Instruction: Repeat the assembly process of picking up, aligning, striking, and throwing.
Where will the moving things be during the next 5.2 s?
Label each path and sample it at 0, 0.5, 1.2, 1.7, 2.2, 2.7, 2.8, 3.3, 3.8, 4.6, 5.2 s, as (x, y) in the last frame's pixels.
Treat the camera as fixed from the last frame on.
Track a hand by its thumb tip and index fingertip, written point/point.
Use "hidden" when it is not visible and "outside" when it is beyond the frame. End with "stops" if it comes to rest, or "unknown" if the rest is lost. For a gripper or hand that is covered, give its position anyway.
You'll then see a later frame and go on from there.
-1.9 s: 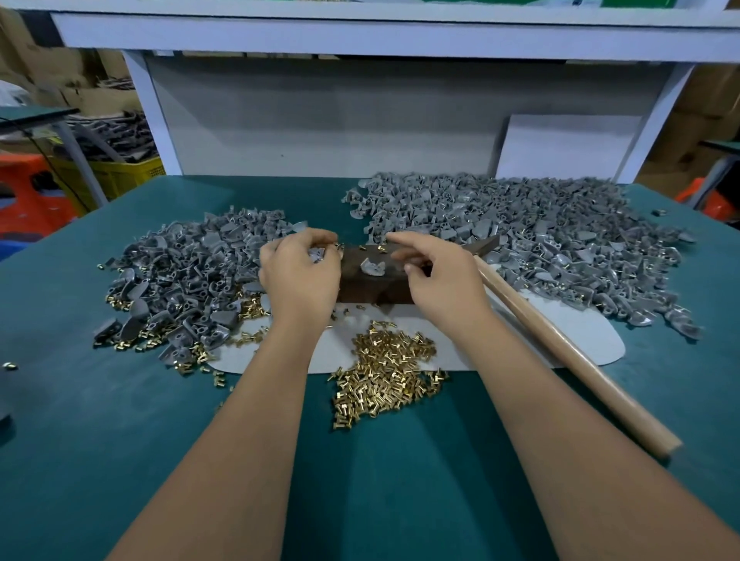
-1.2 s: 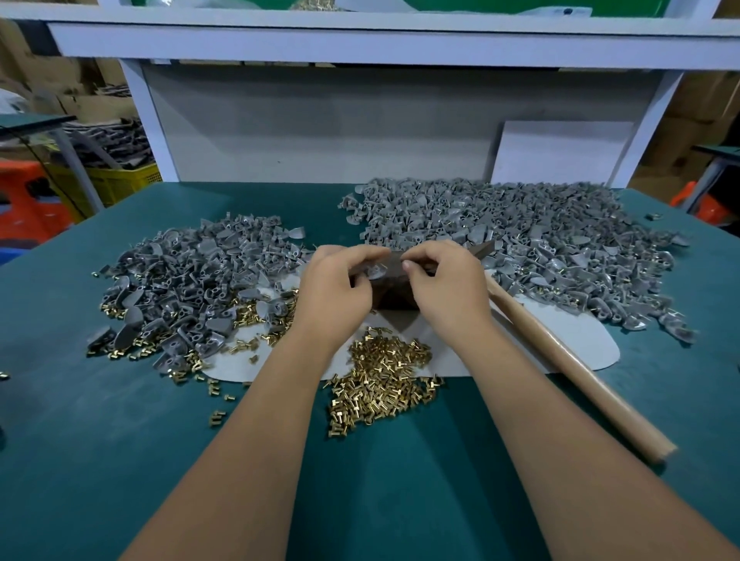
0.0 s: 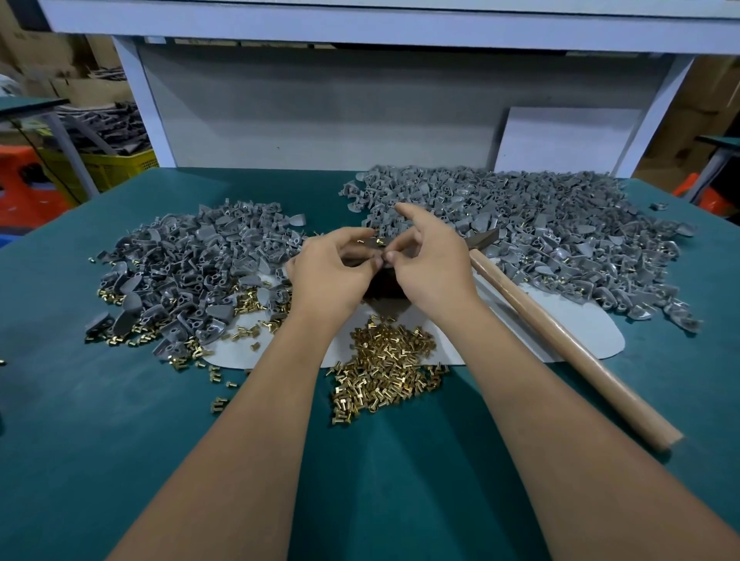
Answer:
hammer with wooden handle: (558, 339) (558, 339) (558, 339) (558, 339) (558, 339) (558, 339) (558, 339) (559, 334) (528, 270) (536, 264) (532, 288)
left hand: (381, 256)/(378, 228) (378, 259)/(380, 234) (376, 260)/(381, 243) (378, 257)/(382, 242) (376, 261)/(383, 245) (377, 260)/(384, 243) (377, 259)/(384, 242) (381, 253)/(382, 236) (383, 253)/(382, 252) stops
right hand: (389, 251)/(395, 198) (407, 252)/(396, 208) (386, 248)/(381, 253) (414, 254)/(389, 243) (386, 250)/(381, 254) (387, 247)/(384, 254) (387, 249)/(382, 254) (491, 276)/(516, 269) (466, 238)/(456, 196) (465, 232)/(446, 177) (487, 242)/(477, 211)

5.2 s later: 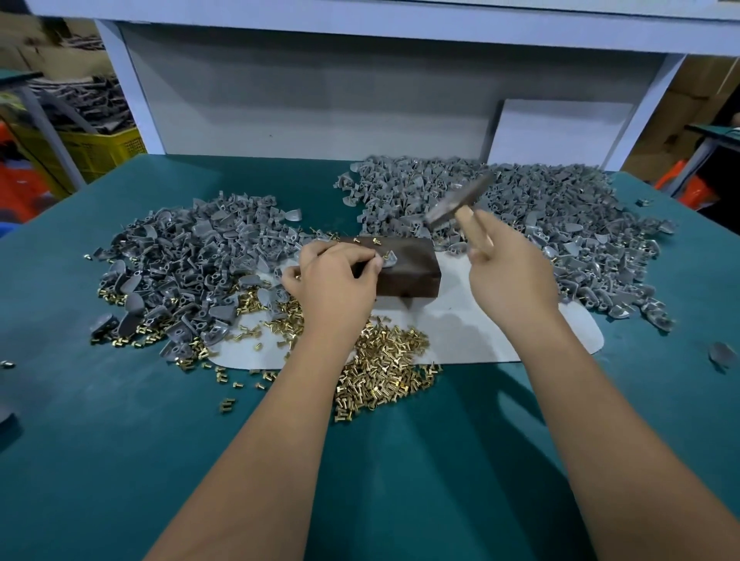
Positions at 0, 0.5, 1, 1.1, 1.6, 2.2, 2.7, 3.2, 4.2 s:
hammer with wooden handle: (520, 295) (534, 347) (534, 347) (534, 347) (534, 347) (534, 347) (533, 343) (521, 293) (516, 287)
right hand: (480, 246)/(471, 216) (388, 247)/(386, 248) (392, 250)/(387, 255) (393, 251)/(388, 256) (392, 250)/(386, 257) (394, 253)/(384, 257) (476, 280)/(492, 290) (458, 237)/(449, 198) (435, 236)/(414, 187)

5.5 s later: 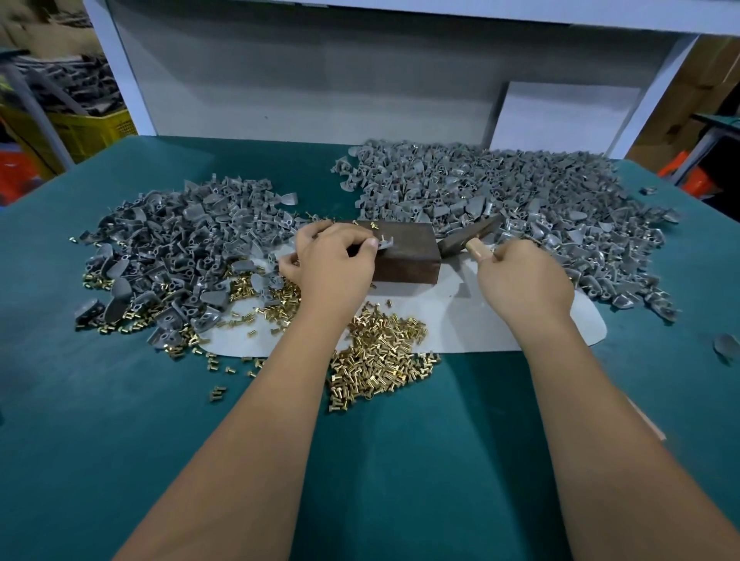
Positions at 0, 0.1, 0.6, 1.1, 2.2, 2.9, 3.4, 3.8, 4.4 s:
hammer with wooden handle: (546, 320) (547, 322) (548, 336) stops
small grey plastic clip: hidden hidden hidden hidden hidden (389, 230) (381, 240) stops
left hand: (369, 234)/(377, 240) (369, 233)/(377, 240) (371, 233)/(377, 238) (373, 235)/(382, 240) (293, 256)/(310, 242) (355, 241)/(366, 211) (371, 238)/(377, 221) (347, 228)/(354, 222) (340, 252)/(372, 230)
right hand: (492, 255)/(497, 273) (494, 260)/(497, 279) (410, 242)/(418, 220) (375, 243)/(380, 239) (324, 281)/(318, 274) (387, 239)/(390, 217) (390, 226)/(382, 234) (365, 257)/(375, 268) (365, 297)/(378, 291)

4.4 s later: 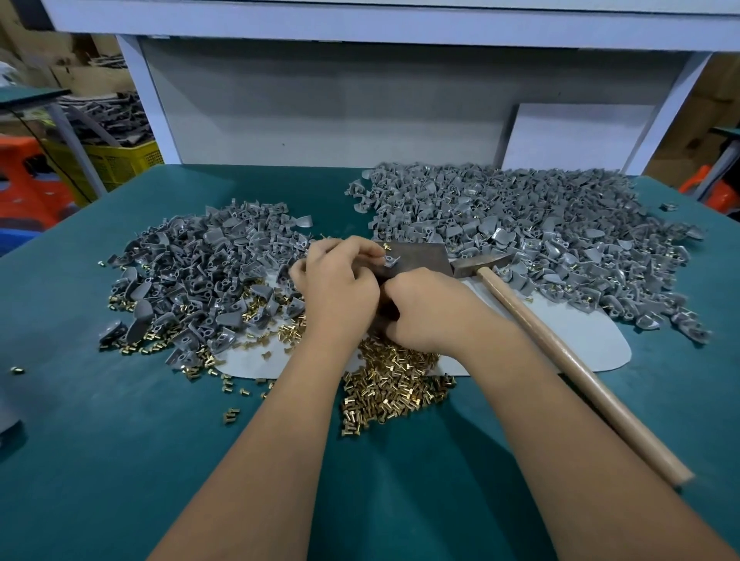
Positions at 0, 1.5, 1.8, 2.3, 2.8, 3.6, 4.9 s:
hammer with wooden handle: (567, 360) (567, 360) (567, 360) (567, 360) (567, 360) (567, 360) (548, 258)
left hand: (353, 273)/(384, 251) (396, 262)/(397, 263) (395, 261)/(396, 262) (396, 261)/(395, 260) (396, 261)/(394, 259) (395, 261)/(395, 258) (386, 260)/(388, 259)
right hand: (378, 318)/(391, 312) (402, 257)/(401, 259) (403, 259)/(400, 263) (402, 261)/(400, 266) (402, 258)/(399, 262) (405, 260)/(400, 264) (463, 212)/(447, 178)

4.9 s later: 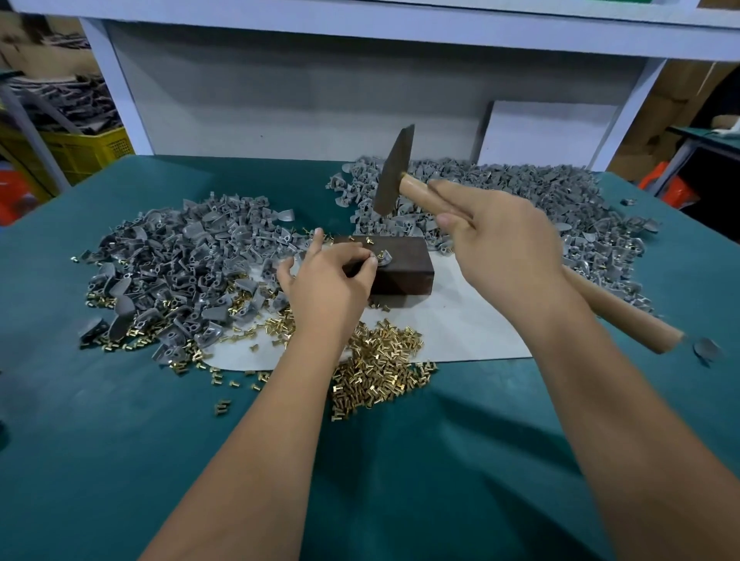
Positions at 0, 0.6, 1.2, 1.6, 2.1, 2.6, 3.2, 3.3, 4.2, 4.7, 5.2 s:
hammer with wooden handle: (520, 251) (529, 275) (525, 282) (515, 297) (517, 286) (514, 273) (505, 308) (504, 310) (525, 334) (535, 346) (535, 346)
right hand: (443, 208)/(428, 175) (446, 233)/(425, 214) (444, 232)/(413, 188) (435, 250)/(394, 202) (445, 257)/(408, 194) (450, 229)/(421, 171) (464, 243)/(465, 218) (463, 242)/(462, 221) (471, 266)/(486, 275) (386, 309)/(381, 317) (402, 250)/(387, 237)

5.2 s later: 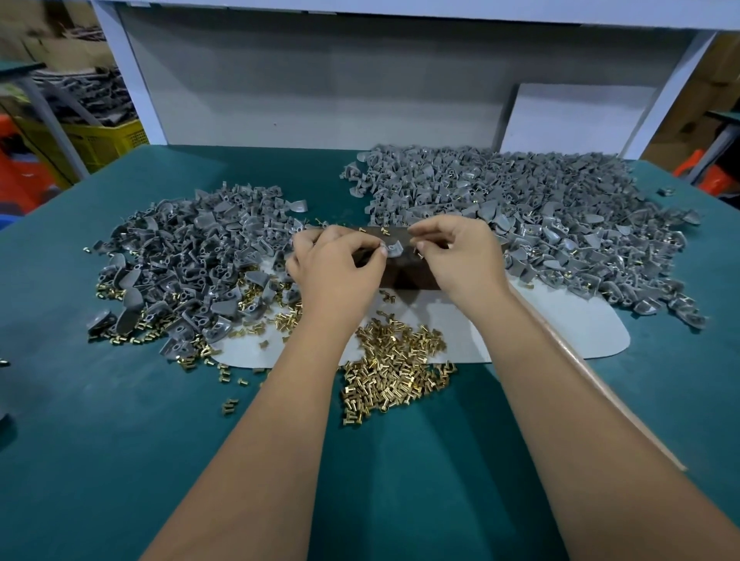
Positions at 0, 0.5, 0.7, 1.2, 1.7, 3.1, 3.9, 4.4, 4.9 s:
small brass rivet: (417, 252) (417, 251) (417, 249) (412, 237) (406, 223) (404, 229) (393, 245) stops
left hand: (382, 241)/(382, 241) (383, 241)/(383, 242) (382, 240)/(382, 242) (383, 241)/(383, 242) (394, 228)/(397, 217) (364, 242)/(376, 228) (386, 240)/(387, 242) stops
right hand: (420, 243)/(404, 228) (420, 253)/(419, 254) (437, 239)/(428, 237) (414, 240)/(409, 245) (411, 223)/(422, 212) (409, 229)/(405, 227) (396, 244)/(392, 245) stops

